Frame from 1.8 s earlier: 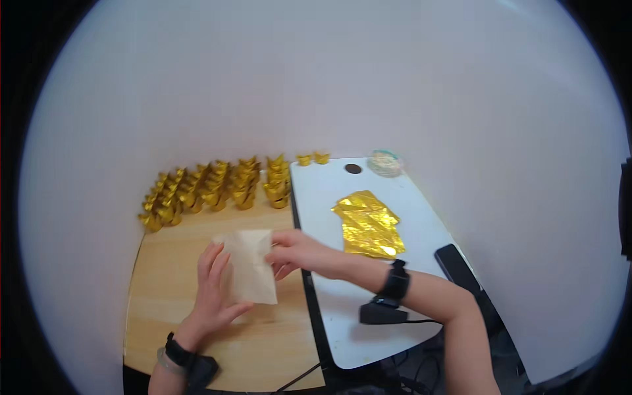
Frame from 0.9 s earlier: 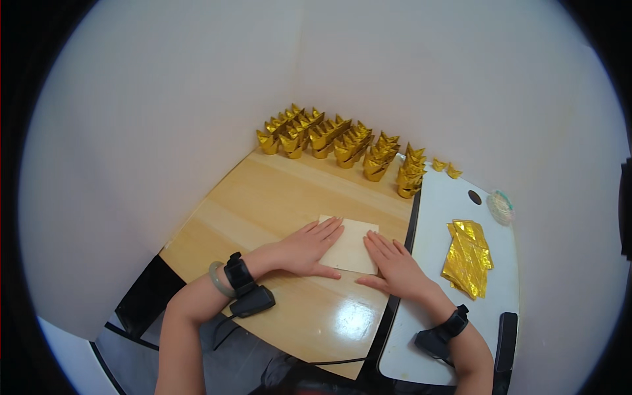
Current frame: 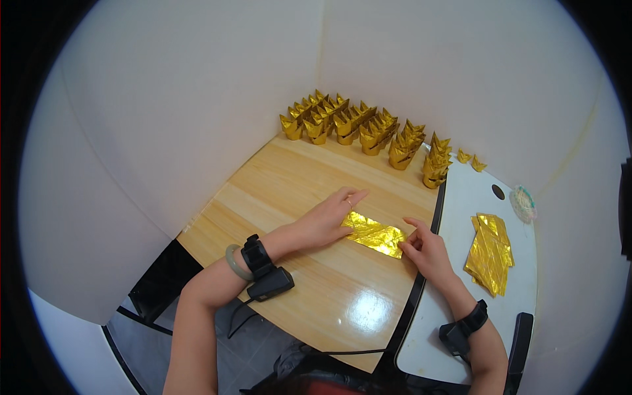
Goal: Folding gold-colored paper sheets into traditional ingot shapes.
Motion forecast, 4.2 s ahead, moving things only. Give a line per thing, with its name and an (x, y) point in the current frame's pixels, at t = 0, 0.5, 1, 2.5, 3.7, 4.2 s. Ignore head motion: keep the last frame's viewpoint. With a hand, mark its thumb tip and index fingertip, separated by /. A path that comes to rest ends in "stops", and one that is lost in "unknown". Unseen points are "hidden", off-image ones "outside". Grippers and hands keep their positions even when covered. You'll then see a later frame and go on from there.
left hand: (355, 225)/(368, 198) (355, 267)/(377, 242) (351, 261)/(375, 234) (359, 215)/(363, 209) (357, 261)/(367, 249) (357, 262)/(364, 249)
right hand: (402, 246)/(406, 222) (373, 285)/(385, 234) (393, 263)/(400, 228) (401, 239)/(397, 229) (388, 265)/(387, 250) (381, 265)/(384, 256)

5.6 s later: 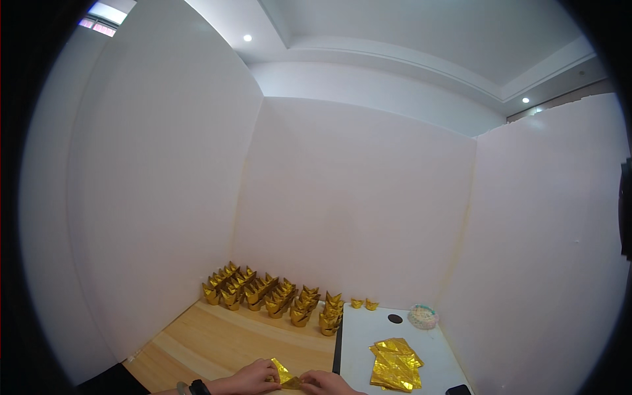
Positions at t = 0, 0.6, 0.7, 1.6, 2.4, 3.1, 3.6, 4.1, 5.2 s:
gold foil paper sheet: (284, 376) (287, 378) (287, 378) (286, 377) (286, 376) (289, 376) (293, 368) (299, 373) (293, 379)
left hand: (281, 388)/(277, 384) (280, 390)/(275, 385) (280, 389)/(275, 385) (278, 388)/(275, 382) (277, 388)/(275, 381) (283, 391)/(289, 389) (276, 378)/(282, 371) (276, 381)/(287, 372) (278, 382)/(282, 377)
right hand: (301, 385)/(302, 379) (300, 386)/(299, 373) (300, 386)/(299, 372) (300, 386)/(298, 373) (300, 386)/(296, 372) (307, 389)/(300, 381) outside/(290, 383) (313, 383)/(316, 363) (315, 387)/(304, 378)

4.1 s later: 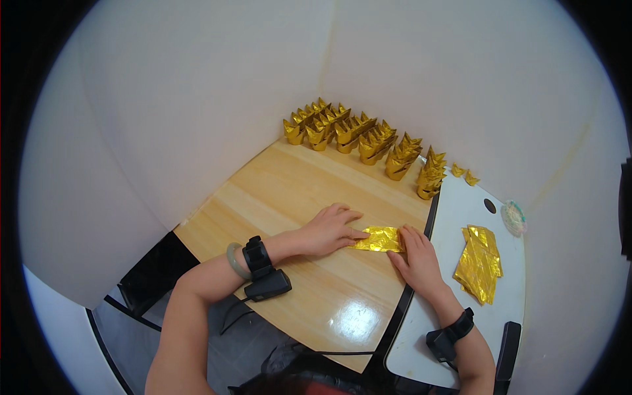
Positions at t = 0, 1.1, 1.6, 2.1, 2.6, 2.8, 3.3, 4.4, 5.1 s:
gold foil paper sheet: (379, 239) (371, 246) (374, 245) (374, 249) (375, 249) (375, 251) (379, 242) (370, 256) (373, 246)
left hand: (351, 244)/(366, 235) (354, 246)/(359, 241) (350, 245)/(362, 242) (357, 256)/(371, 251) (353, 255)/(367, 234) (352, 255)/(364, 237) (358, 244)/(362, 240) (355, 272)/(364, 252) (363, 247)/(363, 239)
right hand: (391, 255)/(401, 230) (393, 262)/(385, 247) (399, 259)/(393, 241) (387, 250)/(391, 230) (394, 253)/(398, 239) (390, 257)/(395, 242) (401, 248)/(403, 243) (383, 268)/(390, 253) (388, 251)/(389, 242)

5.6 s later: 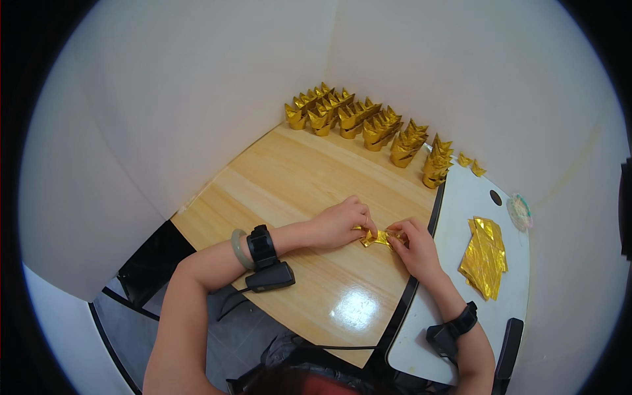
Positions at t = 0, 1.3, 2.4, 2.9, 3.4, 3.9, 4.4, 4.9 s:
left hand: (365, 235)/(373, 231) (360, 242)/(382, 249) (363, 257)/(380, 241) (364, 246)/(373, 232) (362, 243)/(372, 237) (370, 251)/(371, 245) (376, 237)/(376, 228) (358, 234)/(366, 233)
right hand: (392, 239)/(393, 229) (398, 258)/(391, 247) (393, 249)/(394, 235) (393, 249)/(394, 240) (390, 248)/(391, 241) (388, 244)/(397, 232) (382, 246)/(389, 229) (393, 248)/(386, 240)

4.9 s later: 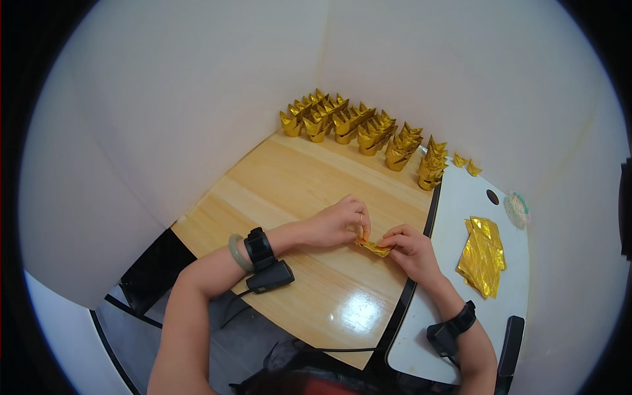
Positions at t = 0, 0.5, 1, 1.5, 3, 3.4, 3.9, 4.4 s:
left hand: (355, 238)/(363, 236) (359, 248)/(367, 241) (360, 245)/(369, 237) (359, 246)/(370, 237) (361, 244)/(371, 236) (362, 246)/(370, 240) (361, 249)/(372, 242) (359, 260)/(372, 243)
right hand: (390, 250)/(383, 243) (394, 241)/(398, 220) (386, 248)/(391, 228) (389, 247)/(388, 238) (385, 249)/(388, 241) (403, 244)/(394, 234) (404, 252)/(393, 250) (410, 250)/(397, 246)

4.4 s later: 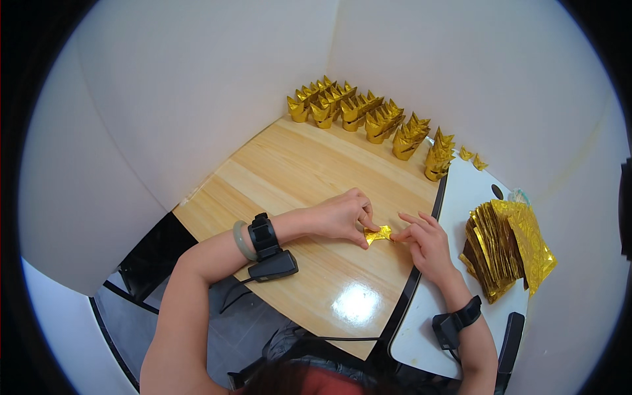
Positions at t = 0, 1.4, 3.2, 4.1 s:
gold foil paper sheet: (378, 234) (389, 221) (396, 220) (385, 230)
left hand: (362, 249)/(376, 232) (376, 221)/(386, 217) (382, 213)/(386, 216) (382, 220)/(376, 216)
right hand: (413, 241)/(401, 236) (393, 229)/(401, 214) (409, 216)/(401, 205) (389, 225)/(391, 216)

